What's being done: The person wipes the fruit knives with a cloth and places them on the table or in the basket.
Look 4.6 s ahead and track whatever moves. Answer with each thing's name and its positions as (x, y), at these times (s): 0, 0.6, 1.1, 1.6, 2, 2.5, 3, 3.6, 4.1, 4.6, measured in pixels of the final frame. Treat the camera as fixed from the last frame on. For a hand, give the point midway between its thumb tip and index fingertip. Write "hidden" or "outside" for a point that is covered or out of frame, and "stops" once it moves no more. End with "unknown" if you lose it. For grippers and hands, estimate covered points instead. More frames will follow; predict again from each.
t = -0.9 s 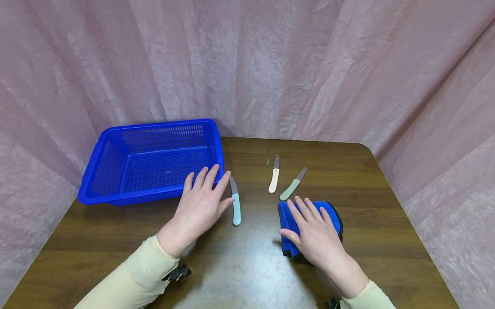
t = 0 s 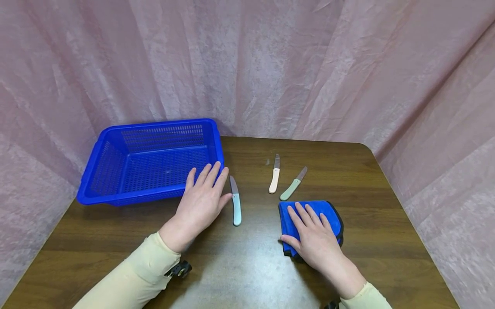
blue plastic basket: (155, 164) (157, 160) (162, 154) stops
left hand: (227, 181) (225, 186) (223, 189) (231, 189) (246, 201) (254, 214) (245, 208) (241, 212) (237, 208) (237, 194)
right hand: (282, 222) (282, 222) (282, 220) (283, 212) (282, 213) (282, 216) (282, 215) (280, 216) (283, 219) (284, 219)

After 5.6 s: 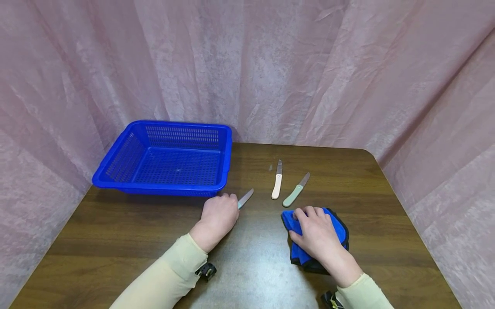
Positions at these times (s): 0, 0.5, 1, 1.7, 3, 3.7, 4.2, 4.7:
fruit knife with light blue handle: (240, 204) (240, 206) (244, 200) (240, 186) (237, 175) (245, 176) (246, 179) (249, 181)
blue cloth with black trim: (315, 238) (316, 238) (318, 236) (310, 218) (291, 201) (285, 202) (283, 204) (288, 202)
left hand: (230, 207) (228, 210) (233, 205) (240, 196) (236, 183) (239, 184) stops
right hand: (290, 224) (293, 225) (297, 219) (293, 195) (269, 179) (261, 181) (259, 184) (266, 180)

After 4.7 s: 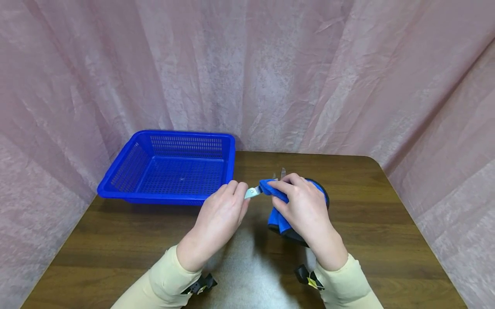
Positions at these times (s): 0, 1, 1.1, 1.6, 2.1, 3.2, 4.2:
blue cloth with black trim: (292, 211) (302, 208) (303, 208) (308, 209) (306, 209) (290, 214) (292, 214)
right hand: (269, 189) (280, 184) (281, 183) (288, 181) (285, 183) (265, 195) (266, 195)

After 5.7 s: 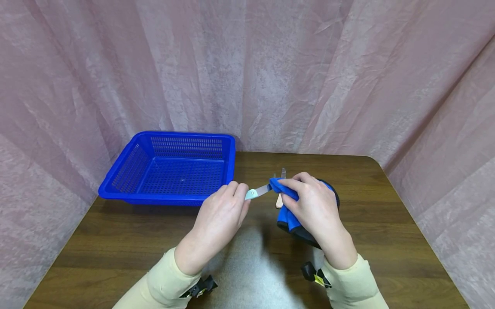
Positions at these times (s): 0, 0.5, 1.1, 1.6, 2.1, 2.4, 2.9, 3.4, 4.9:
right hand: (279, 187) (283, 186) (288, 183) (288, 183) (287, 184) (285, 185) (285, 185) (283, 186) (269, 195)

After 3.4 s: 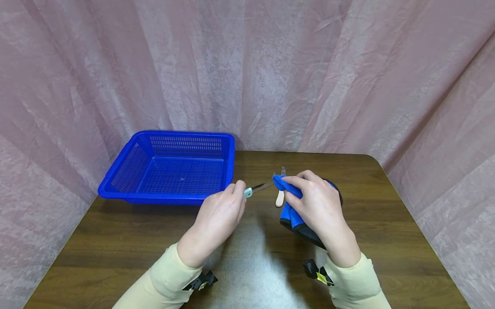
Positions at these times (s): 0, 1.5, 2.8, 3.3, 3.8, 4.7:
blue cloth with black trim: (306, 210) (294, 213) (294, 213) (296, 213) (299, 212) (304, 212)
right hand: (282, 185) (269, 193) (269, 193) (272, 191) (274, 190) (281, 187)

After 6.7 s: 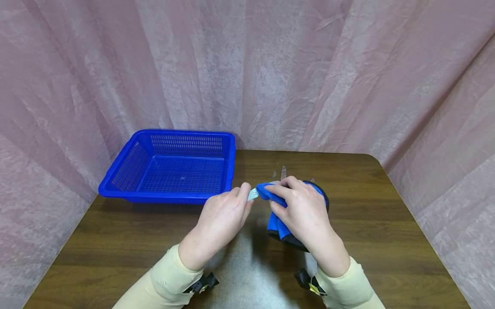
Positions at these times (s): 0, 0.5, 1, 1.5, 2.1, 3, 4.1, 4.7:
fruit knife with light blue handle: (253, 194) (254, 194) (254, 194) (254, 193) (254, 193) (253, 193) (242, 186) (229, 181)
blue cloth with black trim: (292, 214) (292, 214) (296, 213) (299, 211) (304, 211) (311, 209) (308, 208) (299, 212)
left hand: (247, 198) (247, 198) (247, 198) (247, 198) (247, 198) (246, 197) (234, 188) (222, 185)
right hand: (266, 194) (267, 193) (271, 190) (274, 189) (280, 186) (290, 183) (285, 183) (274, 189)

